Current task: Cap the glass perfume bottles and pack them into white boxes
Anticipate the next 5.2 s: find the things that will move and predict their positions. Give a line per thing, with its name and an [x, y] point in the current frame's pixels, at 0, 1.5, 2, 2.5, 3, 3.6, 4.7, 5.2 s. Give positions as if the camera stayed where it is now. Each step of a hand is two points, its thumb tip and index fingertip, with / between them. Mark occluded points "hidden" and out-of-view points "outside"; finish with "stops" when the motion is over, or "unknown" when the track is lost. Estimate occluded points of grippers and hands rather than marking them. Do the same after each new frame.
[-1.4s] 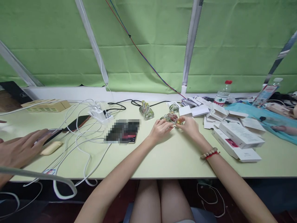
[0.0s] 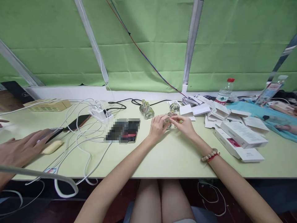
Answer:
clear glass perfume bottle: [149, 113] [149, 113] [149, 113] [149, 113] [150, 114] [148, 113] [150, 116] [152, 120]
left hand: [169, 123]/[168, 118] [169, 126]/[161, 116] [168, 126]/[163, 114] [157, 118]/[151, 110] [152, 118]/[150, 111] [153, 120]/[152, 117] [152, 116]/[150, 114] [152, 114]/[152, 116]
right hand: [171, 119]/[169, 119] [175, 130]/[173, 129] [176, 126]/[174, 127] [175, 120]/[174, 120] stops

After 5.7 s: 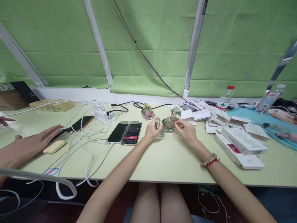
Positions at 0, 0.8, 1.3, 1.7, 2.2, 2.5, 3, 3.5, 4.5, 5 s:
clear glass perfume bottle: [160, 129] [170, 134] stops
left hand: [161, 124]/[161, 122] [173, 132]/[173, 123] [173, 132]/[173, 128] [173, 132]/[171, 130] [174, 132]/[170, 133] stops
right hand: [176, 124]/[174, 124] [169, 127]/[168, 124] [170, 127]/[168, 124] [170, 126]/[168, 124] [170, 126]/[167, 124] [168, 127]/[168, 124] [168, 128]/[168, 124] [169, 127]/[166, 122] stops

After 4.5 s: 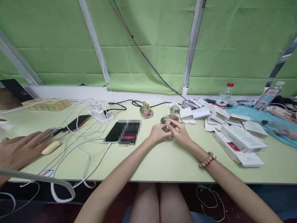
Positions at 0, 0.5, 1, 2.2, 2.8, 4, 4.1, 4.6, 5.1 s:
clear glass perfume bottle: [168, 134] [168, 133] [169, 132] [167, 125] [169, 127] stops
left hand: [171, 131]/[167, 133] [172, 132]/[168, 131] [173, 131]/[168, 131] [170, 133]/[165, 116] [170, 125]/[171, 121] [171, 126]/[171, 124] stops
right hand: [168, 125]/[165, 121] [168, 124]/[165, 119] [172, 119]/[170, 115] [176, 122]/[177, 118] [177, 118]/[177, 117] [174, 121]/[173, 119] [174, 121]/[173, 119] [173, 121]/[173, 120] [172, 121]/[174, 122]

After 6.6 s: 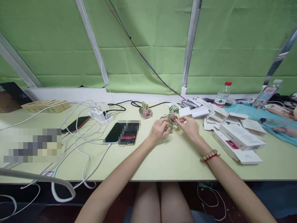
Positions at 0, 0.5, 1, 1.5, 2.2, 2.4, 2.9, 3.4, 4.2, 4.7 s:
left hand: [169, 127]/[168, 128] [168, 127]/[167, 130] [175, 135]/[169, 130] [171, 127]/[167, 124] [174, 132]/[166, 114] [172, 132]/[164, 114] [170, 132]/[164, 114] [169, 130]/[163, 115] [157, 118]/[152, 111] [148, 118]/[145, 109]
right hand: [176, 119]/[178, 121] [176, 127]/[182, 127] [177, 127]/[181, 123] [172, 120]/[171, 123] [176, 118]/[176, 117] [176, 126]/[175, 125] [176, 131]/[175, 131] [176, 131]/[174, 129] [177, 120]/[175, 118] [176, 121]/[174, 116]

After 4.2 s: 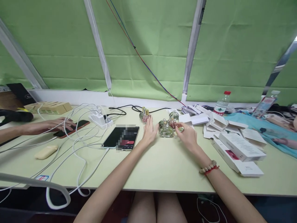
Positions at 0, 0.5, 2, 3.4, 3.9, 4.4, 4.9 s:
pink glass perfume bottle: [147, 118] [148, 118] [149, 125] [163, 141] [167, 143] stops
gold spray cap: [147, 112] [148, 112] [149, 120] [162, 132] [165, 132] stops
left hand: [157, 124]/[152, 117] [149, 123]/[146, 114] [155, 124]/[148, 120] [170, 136]/[166, 139] [171, 140]/[171, 140] [170, 142]/[170, 140] [170, 141]/[167, 141]
right hand: [177, 127]/[175, 125] [176, 128]/[175, 123] [172, 129]/[171, 127] [166, 134]/[166, 131] stops

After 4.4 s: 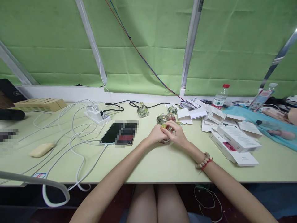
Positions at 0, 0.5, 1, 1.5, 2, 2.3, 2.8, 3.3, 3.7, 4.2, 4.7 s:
pink glass perfume bottle: [165, 138] [166, 137] [167, 136] [167, 135] [167, 135] [167, 128] [165, 126] stops
gold spray cap: [163, 126] [164, 126] [166, 125] [166, 123] [168, 122] [177, 118] [178, 124] [178, 126] [177, 130] stops
left hand: [168, 136]/[168, 134] [168, 135]/[165, 136] [169, 135]/[165, 135] [169, 133]/[165, 134] [170, 132]/[168, 132] [172, 131]/[167, 124] [171, 132]/[161, 114] [170, 129]/[162, 115] [168, 129]/[162, 116] [167, 132]/[162, 117] [169, 132]/[161, 115]
right hand: [163, 129]/[162, 128] [164, 129]/[163, 128] [163, 128]/[163, 125] [166, 125]/[163, 119] [166, 124]/[166, 119] [174, 119]/[176, 115] [175, 125]/[177, 124] [173, 129]/[177, 126] [177, 120]/[180, 123] [198, 131]/[197, 129] [195, 133]/[194, 131]

